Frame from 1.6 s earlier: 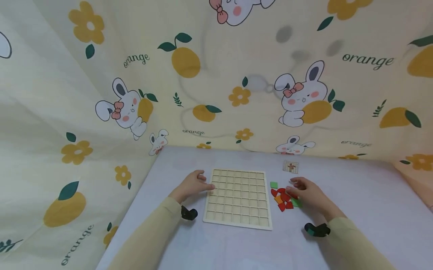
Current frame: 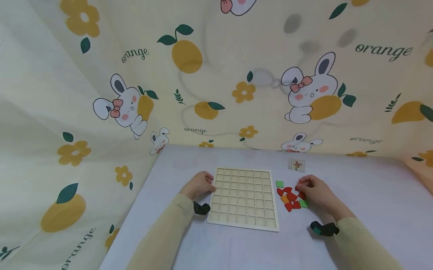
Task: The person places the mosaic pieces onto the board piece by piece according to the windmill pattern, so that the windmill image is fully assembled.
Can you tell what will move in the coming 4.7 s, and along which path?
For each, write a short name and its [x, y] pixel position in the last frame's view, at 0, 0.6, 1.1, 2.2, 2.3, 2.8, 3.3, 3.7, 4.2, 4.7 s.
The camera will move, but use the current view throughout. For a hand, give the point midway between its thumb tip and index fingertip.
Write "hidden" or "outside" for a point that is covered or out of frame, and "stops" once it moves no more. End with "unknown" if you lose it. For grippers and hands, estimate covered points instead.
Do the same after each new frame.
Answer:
red quarter-circle mosaic piece: [298, 188] [270, 179] [244, 178] stops
right hand: [302, 184] [275, 175] [249, 176] [246, 177] [247, 178] [247, 180] [276, 174] [299, 181] [303, 189] [296, 196]

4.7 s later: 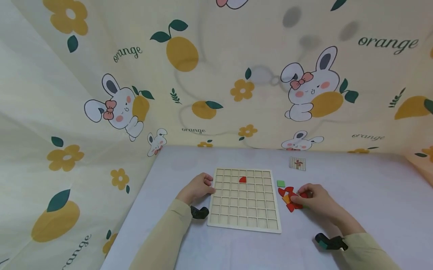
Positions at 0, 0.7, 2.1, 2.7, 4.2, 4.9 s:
red quarter-circle mosaic piece: [294, 196] [295, 195] [273, 180] [252, 182] [243, 184] [243, 185]
right hand: [298, 197] [296, 197] [278, 179] [257, 182] [247, 186] [247, 186]

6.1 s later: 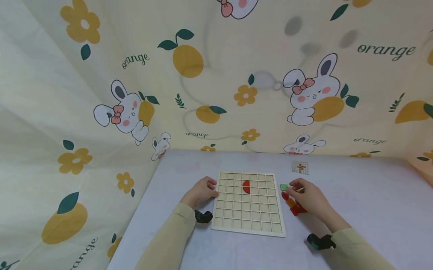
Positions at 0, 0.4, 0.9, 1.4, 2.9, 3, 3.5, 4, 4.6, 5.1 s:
red quarter-circle mosaic piece: hidden hidden [307, 198] [307, 198] [293, 188] [288, 187] [268, 188] [259, 189] [256, 189] [255, 189]
right hand: [291, 189] [298, 190] [313, 195] [309, 197] [293, 189] [290, 188] [270, 187] [261, 189] [258, 189] [257, 190]

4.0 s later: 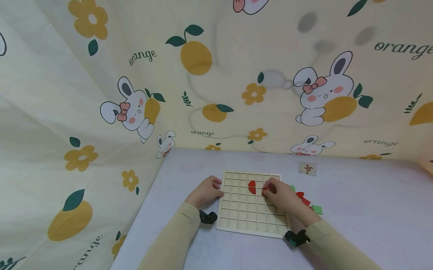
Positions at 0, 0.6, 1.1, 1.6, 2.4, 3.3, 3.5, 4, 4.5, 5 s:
red quarter-circle mosaic piece: [265, 190] [262, 190] [261, 190] [260, 190] [260, 190] [261, 188] [259, 187] stops
right hand: [267, 190] [264, 190] [263, 191] [262, 191] [263, 192] [264, 187] [262, 185] stops

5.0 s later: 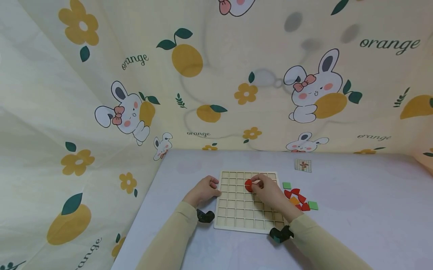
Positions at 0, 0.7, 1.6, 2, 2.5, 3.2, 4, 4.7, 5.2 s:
right hand: [255, 184] [259, 183] [258, 188] [258, 190] [259, 191] [261, 189] [265, 186] [263, 186] [261, 187]

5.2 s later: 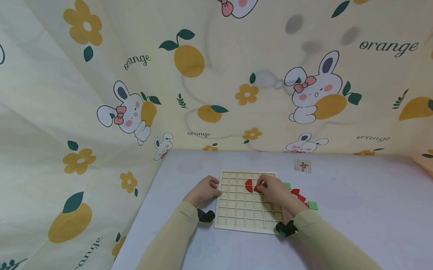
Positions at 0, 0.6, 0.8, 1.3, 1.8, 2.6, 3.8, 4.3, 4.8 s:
red quarter-circle mosaic piece: [296, 191] [296, 191] [296, 191] [296, 191] [296, 191] [296, 191] [302, 187] [269, 187] [265, 189]
right hand: [261, 187] [259, 189] [259, 189] [259, 187] [295, 183] [303, 199] [308, 187] [275, 185] [269, 188]

